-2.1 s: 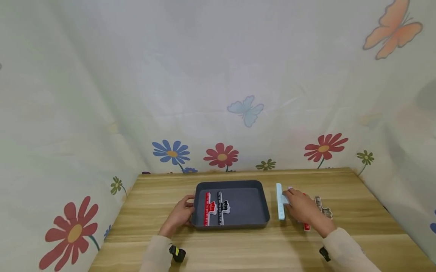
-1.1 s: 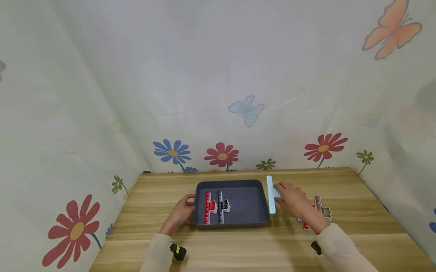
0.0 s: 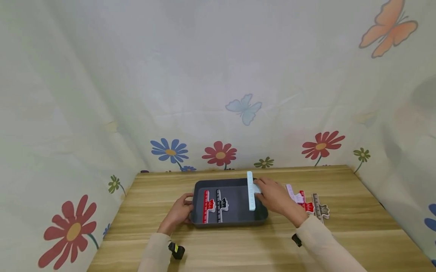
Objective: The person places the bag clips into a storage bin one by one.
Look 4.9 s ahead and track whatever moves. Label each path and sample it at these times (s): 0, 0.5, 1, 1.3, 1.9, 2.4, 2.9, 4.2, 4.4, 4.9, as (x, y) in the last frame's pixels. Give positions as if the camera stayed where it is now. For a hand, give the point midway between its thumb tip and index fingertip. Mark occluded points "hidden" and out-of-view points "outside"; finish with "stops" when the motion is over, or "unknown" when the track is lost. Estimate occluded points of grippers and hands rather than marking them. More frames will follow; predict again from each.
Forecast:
light blue bag clip: (252, 190) (244, 193) (241, 199) (240, 199) (239, 204) (236, 205) (233, 205) (228, 205) stops
right hand: (249, 186) (241, 190) (237, 194) (236, 195) (235, 201) (233, 202) (230, 203) (227, 201) (227, 198) (229, 195)

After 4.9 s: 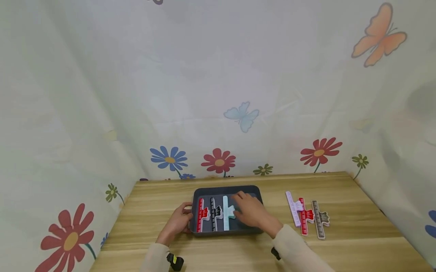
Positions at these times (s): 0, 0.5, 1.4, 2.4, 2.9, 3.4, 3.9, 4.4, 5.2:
right hand: (228, 203) (237, 198) (261, 196) (282, 197) (288, 202) stops

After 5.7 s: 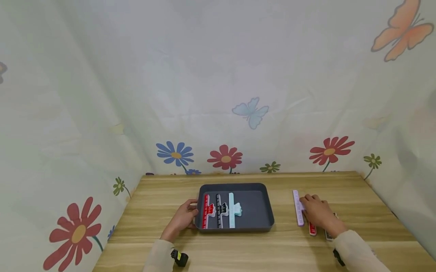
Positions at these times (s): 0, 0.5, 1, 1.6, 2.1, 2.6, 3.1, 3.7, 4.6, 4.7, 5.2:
lavender bag clip: (299, 207) (297, 205) (293, 202) (289, 198) (282, 196) (278, 195) (265, 196) (256, 197) (252, 202) (252, 202) (249, 207)
right hand: (295, 203) (293, 202) (289, 199) (285, 194) (278, 193) (273, 193) (262, 192) (253, 194) (249, 199) (249, 199) (246, 202)

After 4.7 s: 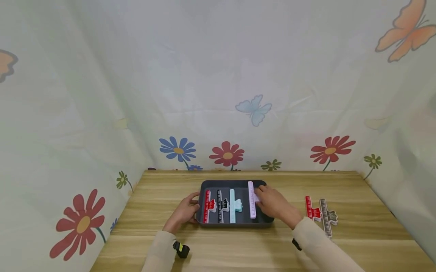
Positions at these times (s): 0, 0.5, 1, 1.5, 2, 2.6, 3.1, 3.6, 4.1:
lavender bag clip: (253, 199) (250, 203) (248, 206) stops
right hand: (250, 195) (247, 199) (245, 202) (243, 204) (242, 201) (244, 198) (254, 193) (269, 192) (286, 197)

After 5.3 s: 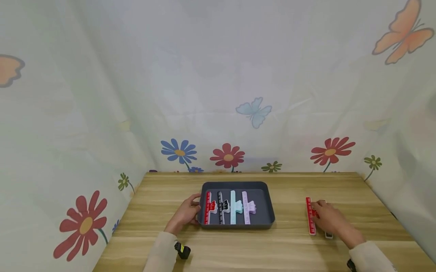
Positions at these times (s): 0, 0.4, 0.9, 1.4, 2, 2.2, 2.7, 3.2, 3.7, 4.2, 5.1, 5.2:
red bag clip: (311, 215) (311, 215) (312, 216) (312, 216) (302, 208) (298, 206) (288, 200) (279, 197) (272, 198) (264, 199) (261, 204) (260, 205)
right hand: (304, 208) (304, 209) (307, 211) (307, 211) (298, 205) (295, 202) (284, 197) (276, 194) (269, 195) (261, 195) (257, 200) (257, 200)

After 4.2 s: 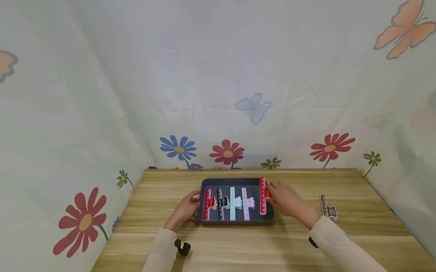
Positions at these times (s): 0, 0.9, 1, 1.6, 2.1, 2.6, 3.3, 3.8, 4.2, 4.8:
red bag clip: (264, 195) (260, 200) (259, 201) (257, 204) stops
right hand: (261, 191) (257, 196) (257, 197) (253, 200) (252, 200) (259, 191) (290, 190) (308, 195) (317, 200) (323, 206)

